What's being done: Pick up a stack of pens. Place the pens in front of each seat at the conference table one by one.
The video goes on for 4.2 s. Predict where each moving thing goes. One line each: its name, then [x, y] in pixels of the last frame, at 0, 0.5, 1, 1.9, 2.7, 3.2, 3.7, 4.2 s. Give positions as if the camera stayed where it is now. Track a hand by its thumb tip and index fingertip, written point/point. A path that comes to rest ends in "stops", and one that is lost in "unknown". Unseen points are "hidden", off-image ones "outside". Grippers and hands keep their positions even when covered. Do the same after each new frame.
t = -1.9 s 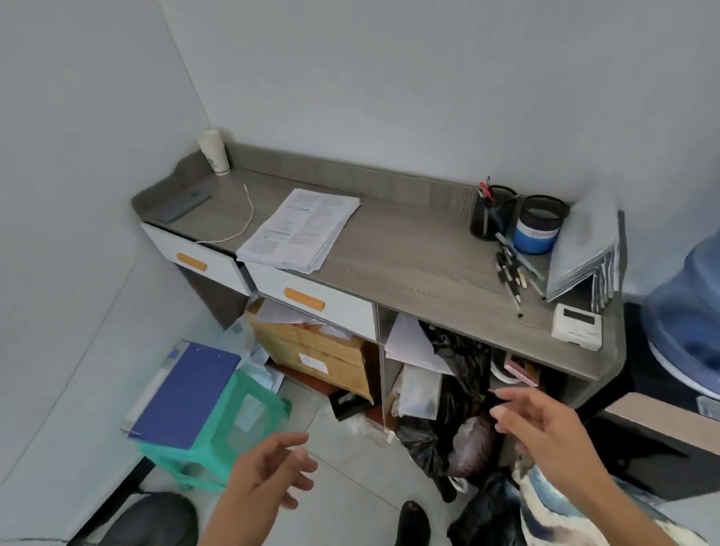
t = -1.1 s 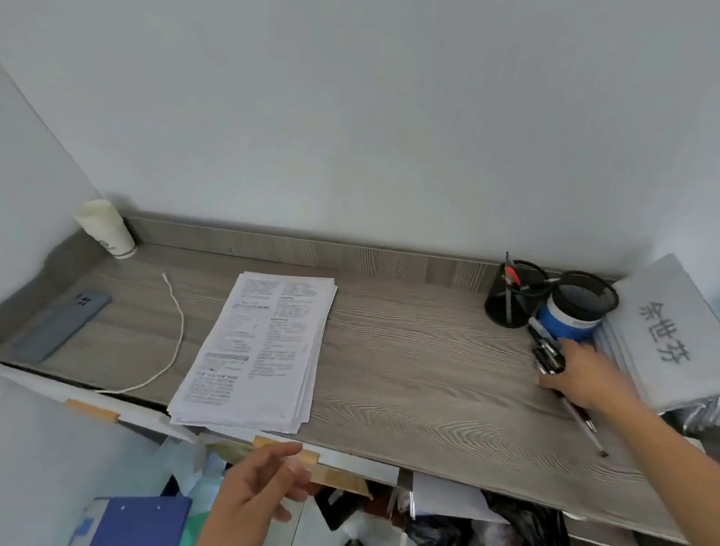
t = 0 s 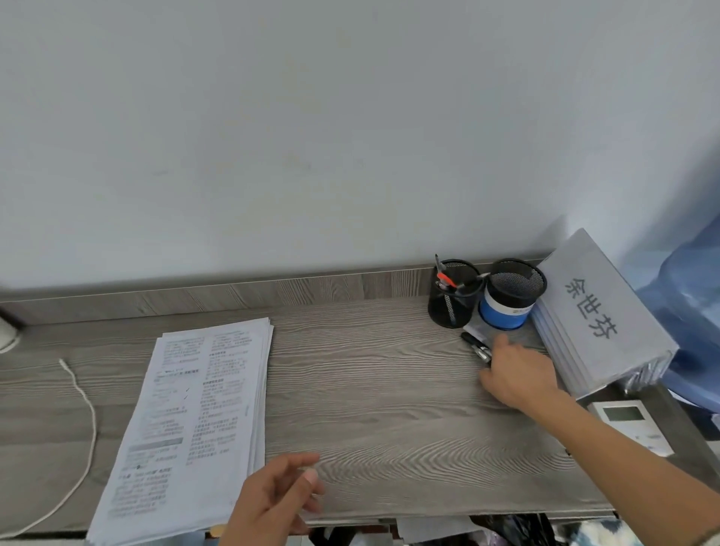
bunch of pens: [486, 355] [472, 313] [449, 349] outside hidden hidden hidden hidden
left hand: [311, 479]/[321, 465] [320, 485]/[323, 472] [294, 500]/[302, 488] outside unknown
right hand: [485, 363]/[499, 353] [444, 322]/[458, 329] [430, 361]/[444, 373] outside unknown

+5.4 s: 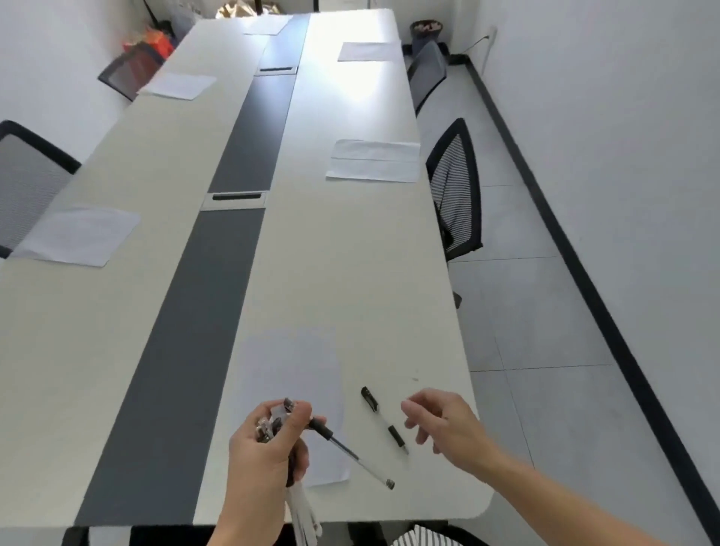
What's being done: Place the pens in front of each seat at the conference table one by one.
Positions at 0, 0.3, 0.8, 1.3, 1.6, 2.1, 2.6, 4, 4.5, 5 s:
bunch of pens: [289, 467] [384, 409] [635, 377] [597, 273] [574, 165] [531, 96] [476, 88] [429, 59] [469, 22] [456, 25]
clear gel pen with black grip: [349, 451] [431, 404] [671, 355] [676, 244] [648, 160] [572, 107] [469, 88] [385, 134] stops
black and white gel pen: hidden hidden hidden hidden hidden hidden hidden [429, 70] [471, 30] [475, 21]
left hand: [305, 401]/[303, 408] [403, 348]/[398, 355] [649, 325]/[644, 331] [591, 232]/[591, 243] [573, 133]/[574, 144] [515, 74]/[521, 84] [446, 73]/[461, 80] [404, 46]/[412, 53] [462, 6]/[458, 19] [443, 17]/[446, 18]
right hand: [404, 405]/[403, 415] [462, 414]/[449, 424] outside/[706, 382] [709, 253]/[698, 266] [674, 164]/[662, 178] [593, 106]/[587, 115] [486, 80]/[487, 86] [435, 61]/[436, 71] [479, 21]/[480, 30] [486, 13]/[486, 23]

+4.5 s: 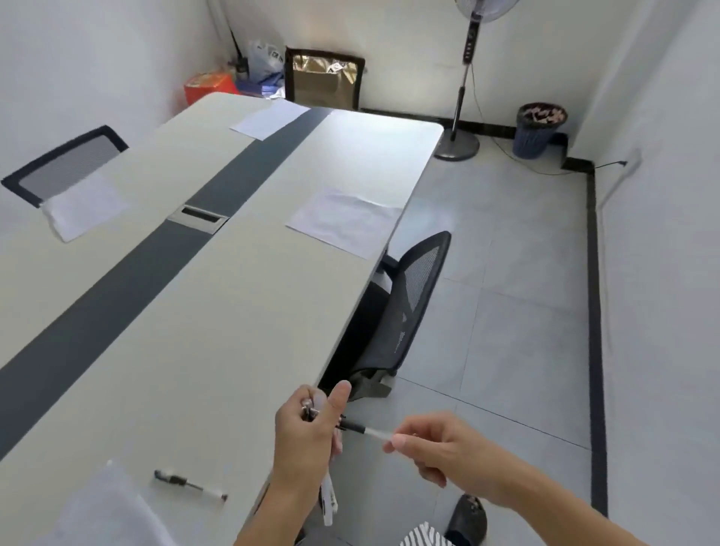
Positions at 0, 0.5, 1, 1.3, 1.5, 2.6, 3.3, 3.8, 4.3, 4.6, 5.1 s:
bunch of pens: [323, 467] [398, 331] [395, 224] [398, 210] [411, 204] [409, 141] [473, 89] [454, 50] [428, 22] [408, 10] [341, 4]
black and white gel pen: [369, 431] [489, 286] [456, 197] [422, 176] [388, 176] [378, 188] stops
translucent pale lavender pen: hidden hidden [400, 238] [397, 234] [409, 233] [422, 148] [514, 80] [494, 40] [457, 23] [412, 11] [344, 13]
cream white pen: hidden hidden hidden hidden hidden hidden hidden hidden hidden [410, 11] [343, 4]
left hand: [346, 383]/[321, 417] [390, 289]/[393, 294] [370, 191]/[380, 204] [369, 189]/[379, 200] [374, 190]/[390, 199] [410, 122]/[406, 132] [468, 78]/[473, 83] [452, 42]/[455, 41] [422, 15]/[425, 19] [396, 4]/[400, 10] outside/[329, 2]
right hand: [388, 437]/[386, 453] [514, 286]/[508, 308] [473, 198]/[469, 209] [434, 175]/[436, 180] [401, 175]/[403, 178] [444, 132]/[442, 143] [531, 72]/[530, 80] [504, 35]/[504, 42] [464, 17]/[465, 23] [420, 5]/[424, 10] [353, 7]/[356, 11]

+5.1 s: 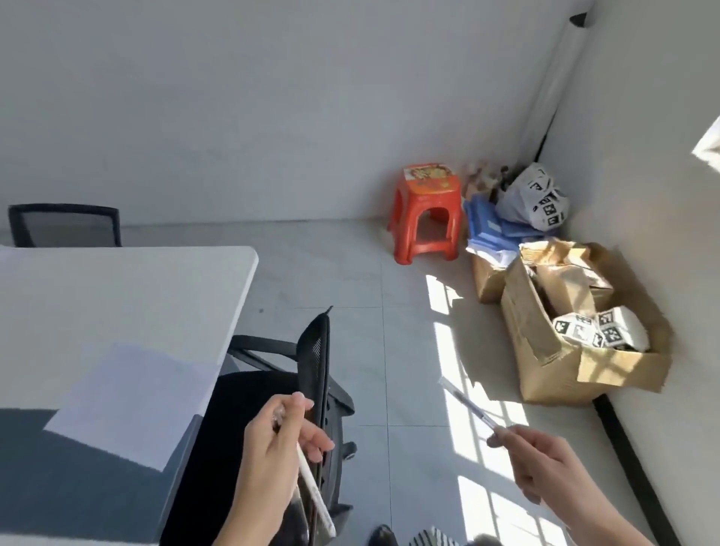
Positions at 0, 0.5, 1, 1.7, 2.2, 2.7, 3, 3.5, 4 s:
bunch of pens: [306, 475] [274, 349] [235, 421] [193, 436] [236, 246] hidden hidden hidden hidden
translucent pale lavender pen: [472, 406] [366, 273] [217, 308] [181, 338] stops
cream white pen: [311, 482] [280, 359] [245, 431] [205, 442] [263, 246] [289, 187] [264, 154] [187, 135] [104, 135]
black retractable pen: hidden hidden hidden hidden hidden [270, 187] [232, 190] [156, 159] [110, 146]
left hand: [299, 394]/[317, 410] [245, 315]/[267, 342] [171, 411]/[208, 419] [132, 446]/[156, 450] [233, 228]/[246, 235] [253, 169]/[267, 177] [207, 176]/[221, 179] [123, 148]/[139, 151] [70, 147]/[86, 148]
right hand: [496, 435]/[491, 458] [381, 272]/[379, 284] [231, 302]/[239, 308] [199, 326]/[195, 324] [275, 226]/[276, 234] [302, 176]/[305, 181] [273, 148]/[279, 152] [197, 130]/[204, 134] [112, 127]/[122, 131]

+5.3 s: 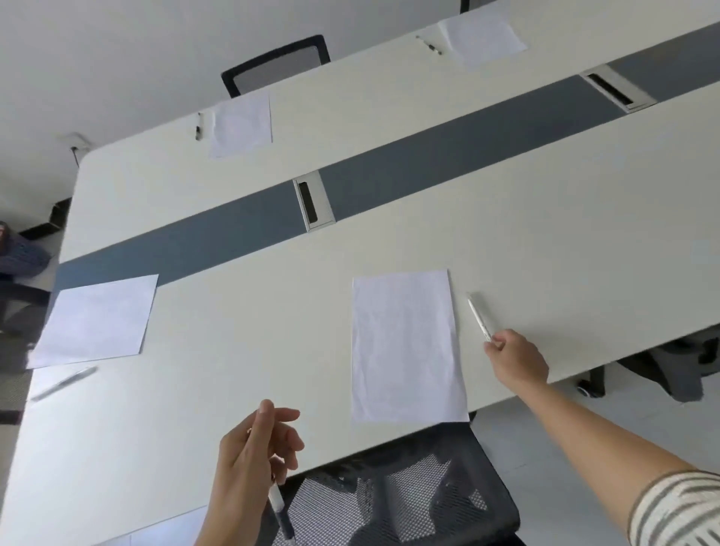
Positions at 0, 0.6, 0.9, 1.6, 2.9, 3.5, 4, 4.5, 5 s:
black retractable pen: [276, 498] [374, 463] [575, 500] outside outside outside outside outside hidden
left hand: [270, 401]/[301, 420] [333, 373]/[372, 406] [549, 409]/[582, 466] outside outside outside outside outside outside
right hand: [491, 341]/[493, 342] [482, 413]/[482, 419] [615, 534]/[590, 525] outside outside outside outside outside outside

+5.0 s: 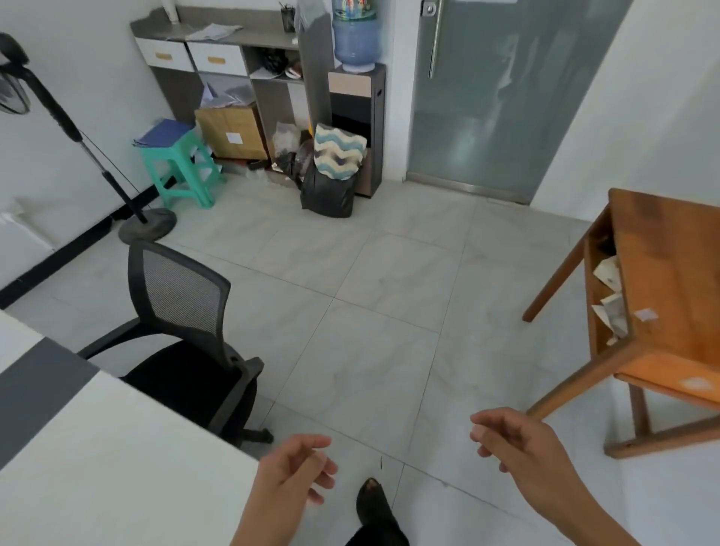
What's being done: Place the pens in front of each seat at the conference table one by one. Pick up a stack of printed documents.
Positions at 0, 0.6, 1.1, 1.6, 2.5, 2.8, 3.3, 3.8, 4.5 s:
stack of printed documents: [214, 33] [214, 33] [214, 33] [214, 33] [214, 33] [214, 33] [214, 33] [213, 32] [209, 4]
left hand: [317, 460]/[331, 451] [319, 224]/[326, 220] [262, 166]/[267, 160] [213, 95]/[216, 94] [172, 66]/[175, 64] [166, 43]/[168, 43] [181, 26]/[183, 23] [197, 36]/[200, 36] [194, 3]/[193, 2]
right hand: [475, 434]/[470, 429] [416, 220]/[413, 216] [326, 126]/[323, 125] [273, 89]/[270, 87] [218, 56]/[217, 56] [210, 42]/[209, 41] [219, 22]/[220, 20] [217, 18]/[220, 24] outside

